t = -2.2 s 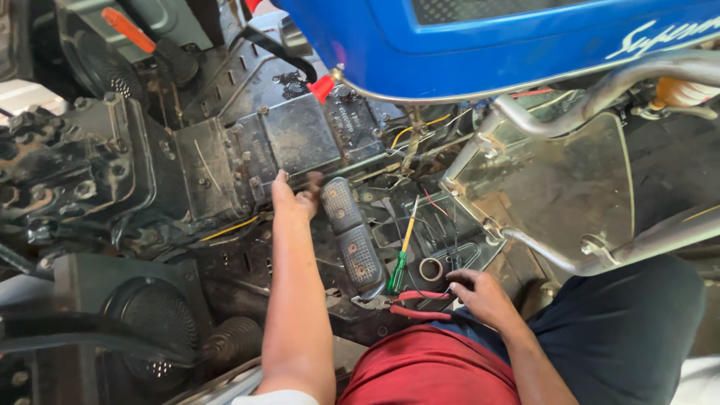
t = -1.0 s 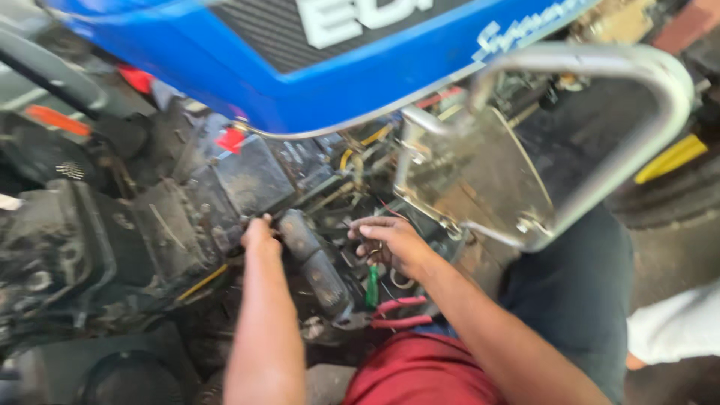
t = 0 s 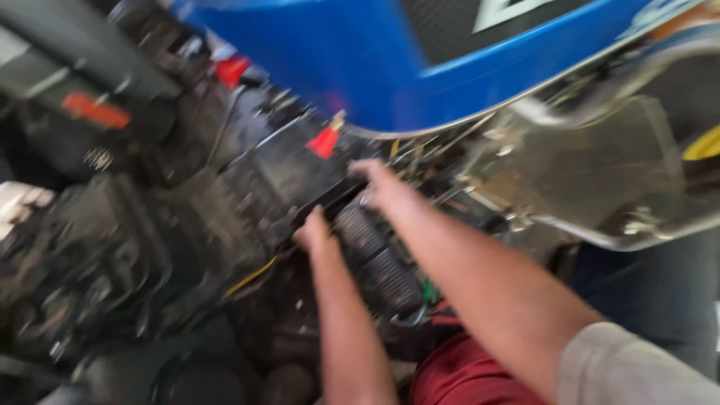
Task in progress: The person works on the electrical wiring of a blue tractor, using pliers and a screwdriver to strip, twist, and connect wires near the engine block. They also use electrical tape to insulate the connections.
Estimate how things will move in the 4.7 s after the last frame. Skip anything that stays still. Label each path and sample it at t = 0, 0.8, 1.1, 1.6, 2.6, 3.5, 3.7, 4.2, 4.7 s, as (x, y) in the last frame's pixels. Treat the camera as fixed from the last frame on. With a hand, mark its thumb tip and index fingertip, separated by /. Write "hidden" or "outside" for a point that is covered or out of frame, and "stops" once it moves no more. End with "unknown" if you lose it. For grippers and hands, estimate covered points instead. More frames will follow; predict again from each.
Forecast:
left hand: (318, 206)/(306, 211) (314, 210)/(316, 215) (315, 209)/(316, 217) (313, 204)/(317, 216) (313, 202)/(315, 211) (311, 194)/(325, 194) (306, 197)/(330, 193) (320, 197)/(343, 201) (321, 201)/(331, 201)
right hand: (352, 176)/(346, 173) (364, 168)/(356, 177) (370, 167)/(364, 175) (375, 150)/(353, 176) (397, 153)/(380, 176) (389, 157)/(370, 179) (394, 156)/(373, 178) (396, 161)/(379, 184) (407, 167)/(375, 182)

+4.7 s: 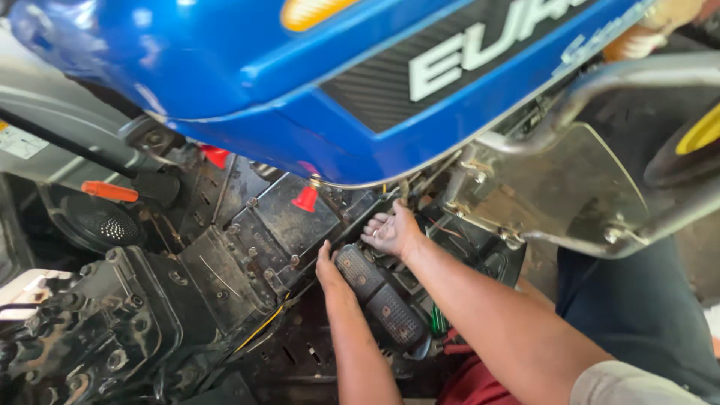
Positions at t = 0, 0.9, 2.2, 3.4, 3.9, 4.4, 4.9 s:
left hand: (322, 241)/(332, 240) (298, 256)/(315, 241) (304, 268)/(310, 257) (326, 260)/(305, 264) (325, 263)/(297, 268) (298, 271)/(301, 260) (272, 283)/(287, 272)
right hand: (400, 200)/(372, 217) (501, 266)/(483, 285) (510, 237)/(493, 242) (437, 278)/(440, 279) (448, 296)/(451, 288) (490, 265)/(488, 261) (500, 264)/(497, 261)

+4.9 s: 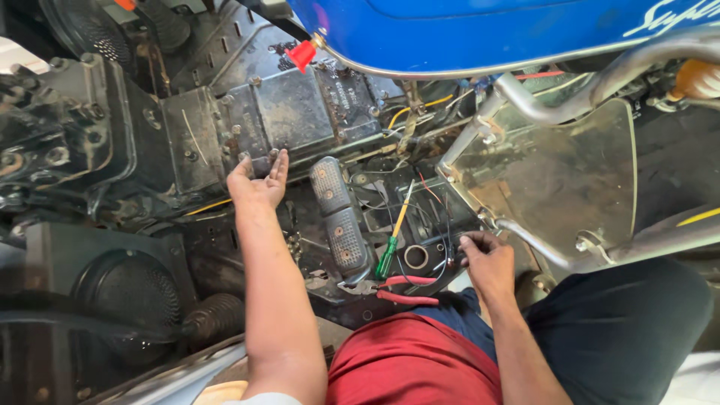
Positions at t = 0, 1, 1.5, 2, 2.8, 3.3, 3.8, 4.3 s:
left hand: (247, 161)/(266, 160) (245, 176)/(255, 172) (256, 199)/(264, 194) (255, 191)/(262, 186) (248, 188)/(254, 183) (233, 185)/(248, 187) (176, 182)/(203, 176) (182, 182)/(202, 181)
right hand: (463, 240)/(462, 238) (477, 243)/(476, 241) (477, 244)/(476, 242) (476, 245)/(475, 242) (477, 239)/(476, 238) (485, 229)/(478, 235) (478, 237)/(475, 246) (467, 249)/(467, 245)

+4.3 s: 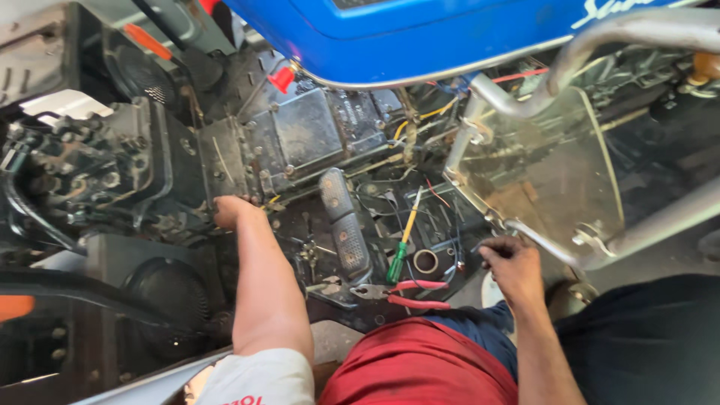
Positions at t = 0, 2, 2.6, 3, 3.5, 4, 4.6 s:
left hand: (217, 198)/(233, 197) (323, 138)/(322, 144) (403, 233)/(406, 227) (402, 255)/(399, 250) (402, 266)/(404, 263) (392, 285)/(390, 276) (399, 296)/(391, 280)
right hand: (482, 250)/(482, 246) (474, 244)/(474, 239) (478, 261)/(473, 258) (471, 249)/(466, 249) stops

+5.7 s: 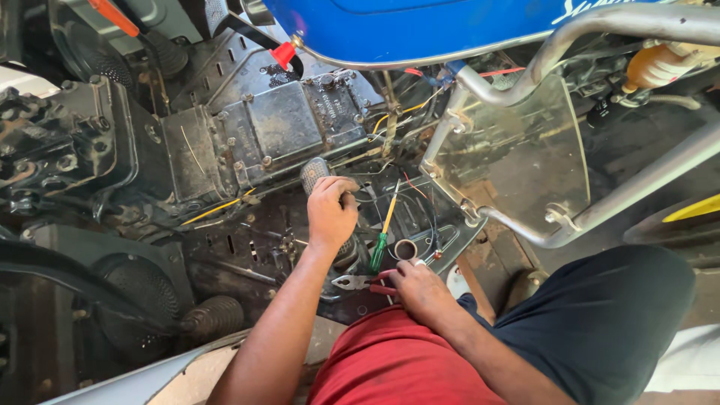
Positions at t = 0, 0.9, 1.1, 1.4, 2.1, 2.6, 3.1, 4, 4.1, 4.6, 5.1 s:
red-handled pliers: (371, 283) (386, 297) (410, 275) (410, 233) (351, 143) (348, 141) (339, 138) (347, 137) (345, 136) (350, 139) (367, 149)
left hand: (347, 193)/(354, 189) (344, 189)/(351, 183) (314, 158)/(320, 149) (301, 127)/(301, 120) (317, 125)/(307, 146) (304, 117)/(312, 145) (320, 121)/(312, 146) (323, 129)/(307, 144) (323, 128)/(308, 143) (304, 113)/(299, 136) (296, 113)/(294, 134)
right hand: (398, 287)/(394, 278) (418, 307)/(411, 304) (444, 304)/(429, 295) (433, 273)/(413, 256) (364, 181)/(368, 163) (355, 189)/(363, 161) (354, 180)/(357, 162) (359, 173)/(367, 142) (354, 177)/(372, 132) (354, 151)/(371, 135) (379, 181)/(381, 154)

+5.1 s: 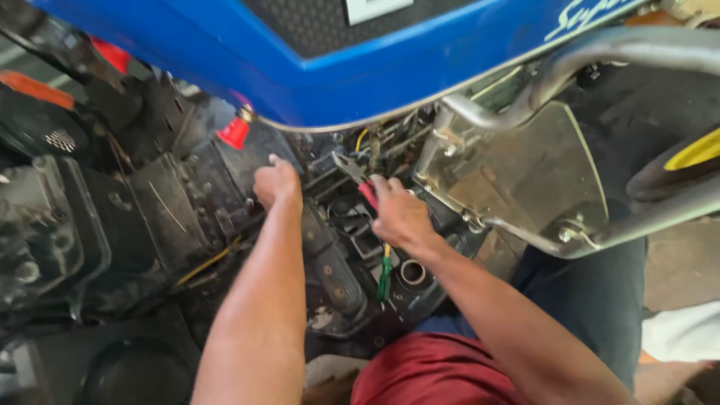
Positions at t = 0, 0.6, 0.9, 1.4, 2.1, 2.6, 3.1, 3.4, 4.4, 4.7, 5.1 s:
red-handled pliers: (361, 181) (472, 253) (468, 242) (465, 234) (477, 255) stops
small metal bolt: hidden hidden hidden hidden hidden hidden (490, 245) (491, 246) (586, 250) (578, 251) (578, 242)
left hand: (273, 155)/(277, 175) (274, 159)/(273, 178) (276, 162)/(274, 181) (272, 161)/(270, 178) (276, 158)/(274, 177) (298, 153)/(296, 170) (368, 191)/(355, 204) (364, 193)/(350, 205) (574, 250)/(580, 240) (571, 244)/(577, 235) (568, 245)/(569, 235)
right hand: (382, 214)/(377, 183) (480, 279)/(495, 260) (476, 269)/(486, 240) (459, 266)/(458, 248) (440, 261)/(441, 257) (450, 248)/(453, 242) (494, 242)/(492, 237) (498, 246)/(494, 236) (590, 254)/(599, 254) (590, 255)/(594, 255) (591, 251)/(581, 258)

